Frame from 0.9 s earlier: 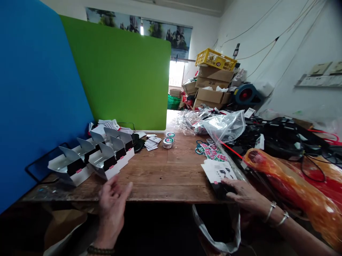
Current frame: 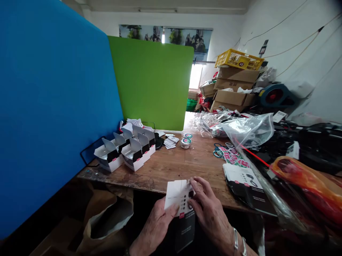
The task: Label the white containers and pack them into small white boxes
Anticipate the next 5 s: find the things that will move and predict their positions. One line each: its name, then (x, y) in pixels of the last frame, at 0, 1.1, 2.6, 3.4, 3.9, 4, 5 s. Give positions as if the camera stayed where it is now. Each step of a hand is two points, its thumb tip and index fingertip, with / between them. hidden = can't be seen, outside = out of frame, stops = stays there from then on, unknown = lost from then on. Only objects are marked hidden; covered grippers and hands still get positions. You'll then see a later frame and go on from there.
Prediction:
small white and black box: (180, 206) (182, 254) outside (176, 209) (170, 164) (170, 166) (184, 170)
round white labeled container: (188, 137) (188, 137) (188, 137) (188, 137) (188, 137) (188, 137) (201, 164)
left hand: (181, 201)/(186, 194) (189, 253)/(188, 224) (175, 240)/(173, 243) (164, 212)/(169, 181) (165, 178)/(166, 152) (164, 180)/(167, 157) (182, 184)/(179, 159)
right hand: (195, 199)/(190, 178) (191, 236)/(189, 238) (182, 235)/(186, 252) (193, 190)/(182, 190) (191, 145)/(188, 141) (194, 141)/(189, 135) (208, 170)/(198, 158)

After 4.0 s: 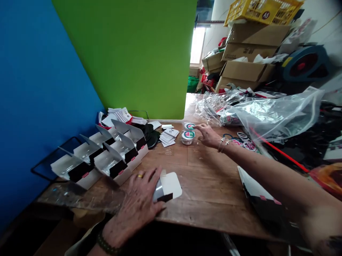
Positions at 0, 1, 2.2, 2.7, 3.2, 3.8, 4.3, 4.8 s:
small white and black box: (166, 188) (187, 192) (129, 208) (94, 182) (97, 182) stops
small white and black box: hidden hidden hidden hidden (280, 203) (203, 246) outside outside
round white labeled container: (189, 127) (210, 172) hidden hidden hidden hidden hidden hidden
left hand: (160, 201)/(162, 167) (186, 210)/(180, 169) (145, 222)/(110, 199) (113, 189)/(70, 186) unknown
right hand: (199, 136)/(192, 128) (221, 182)/(205, 162) (233, 218)/(217, 182) unknown

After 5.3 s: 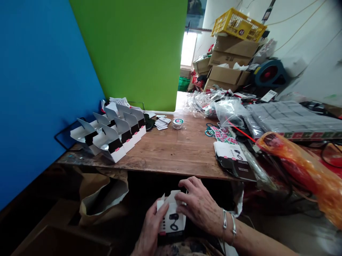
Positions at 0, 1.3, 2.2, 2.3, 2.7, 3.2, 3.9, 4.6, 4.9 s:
small white and black box: (172, 215) (174, 222) (164, 149) (162, 146) (162, 153) (170, 154) (175, 161) (151, 139) (153, 144)
round white labeled container: (178, 123) (178, 123) (178, 123) (178, 123) (177, 123) (181, 148) (175, 157) (150, 143) (153, 147)
left hand: (168, 202)/(172, 201) (173, 212)/(170, 203) (170, 161)/(152, 131) (161, 158)/(154, 130) (157, 163)/(159, 141) (165, 164)/(163, 142) (177, 175)/(172, 152) (159, 147)/(140, 138) (161, 152)/(141, 142)
right hand: (178, 208)/(179, 204) (182, 206)/(181, 207) (175, 149)/(168, 151) (175, 139)/(174, 134) (177, 129)/(176, 118) (182, 157)/(176, 142) (178, 171)/(168, 145) (174, 142)/(170, 131) (165, 123)/(165, 120)

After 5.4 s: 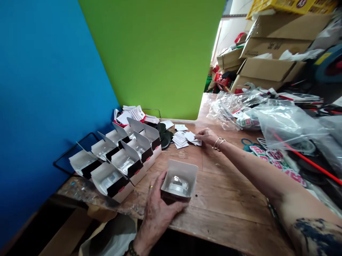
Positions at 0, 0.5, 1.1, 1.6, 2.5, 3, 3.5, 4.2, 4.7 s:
small white and black box: (179, 183) (180, 182) (178, 179) (179, 179) (178, 179) (178, 183) (178, 190) (195, 213) (194, 212)
small white card: (190, 137) (192, 137) (180, 137) (173, 139) (170, 131) (175, 152) (206, 156) (192, 195) (189, 196)
black round disc: hidden hidden hidden hidden hidden (171, 145) (197, 157) hidden hidden
left hand: (183, 200)/(166, 171) (184, 196)/(166, 171) (184, 197)/(167, 173) (183, 197)/(167, 173) (183, 198)/(167, 173) (184, 197)/(167, 172) (180, 200)/(170, 174) (198, 217)/(187, 186) (193, 213)/(186, 185)
right hand: (195, 137)/(196, 139) (196, 142)/(197, 141) (179, 132)/(179, 127) (172, 139)/(166, 137) (168, 134)/(165, 127) (176, 154)/(168, 144) (203, 153)/(202, 154) (196, 186)/(192, 186) (195, 192)/(197, 195)

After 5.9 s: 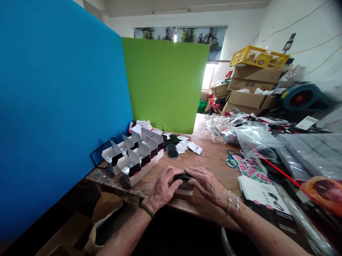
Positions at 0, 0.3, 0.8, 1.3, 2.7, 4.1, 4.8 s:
small white and black box: (130, 168) (130, 168) (130, 168) hidden (157, 182) (169, 182) (166, 178)
small white and black box: (183, 183) (184, 183) (216, 179) hidden (230, 169) stops
round white labeled container: hidden hidden hidden hidden (156, 184) (168, 184) (166, 181)
small white card: hidden hidden hidden (193, 146) (174, 160) (165, 172) (164, 171)
left hand: (181, 180)/(185, 173) (181, 184)/(187, 177) (136, 178)/(117, 167) unknown
right hand: (190, 180)/(183, 172) (190, 187)/(183, 172) (223, 180)/(217, 171) (196, 151)/(198, 148) (177, 162)/(171, 156) (168, 169)/(165, 169) (171, 168)/(170, 166)

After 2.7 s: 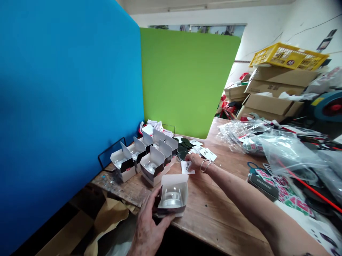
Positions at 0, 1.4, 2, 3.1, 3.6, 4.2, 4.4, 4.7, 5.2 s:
small white and black box: (173, 197) (186, 201) (187, 199) hidden (187, 207) (190, 214) (194, 213) (190, 204) (263, 205)
round white labeled container: (172, 200) (186, 202) (186, 199) hidden hidden hidden hidden hidden hidden
small white card: (188, 167) (184, 188) (185, 188) hidden hidden hidden hidden hidden hidden
left hand: (172, 209)/(162, 188) (185, 217)/(179, 189) (180, 211)/(174, 184) unknown
right hand: (191, 171)/(185, 162) (188, 184)/(184, 184) (194, 185)/(192, 182) (199, 182)/(193, 178) (193, 198)/(186, 189) (198, 206)/(188, 195) (199, 210)/(188, 196) (196, 217)/(190, 190) (266, 187)/(254, 172)

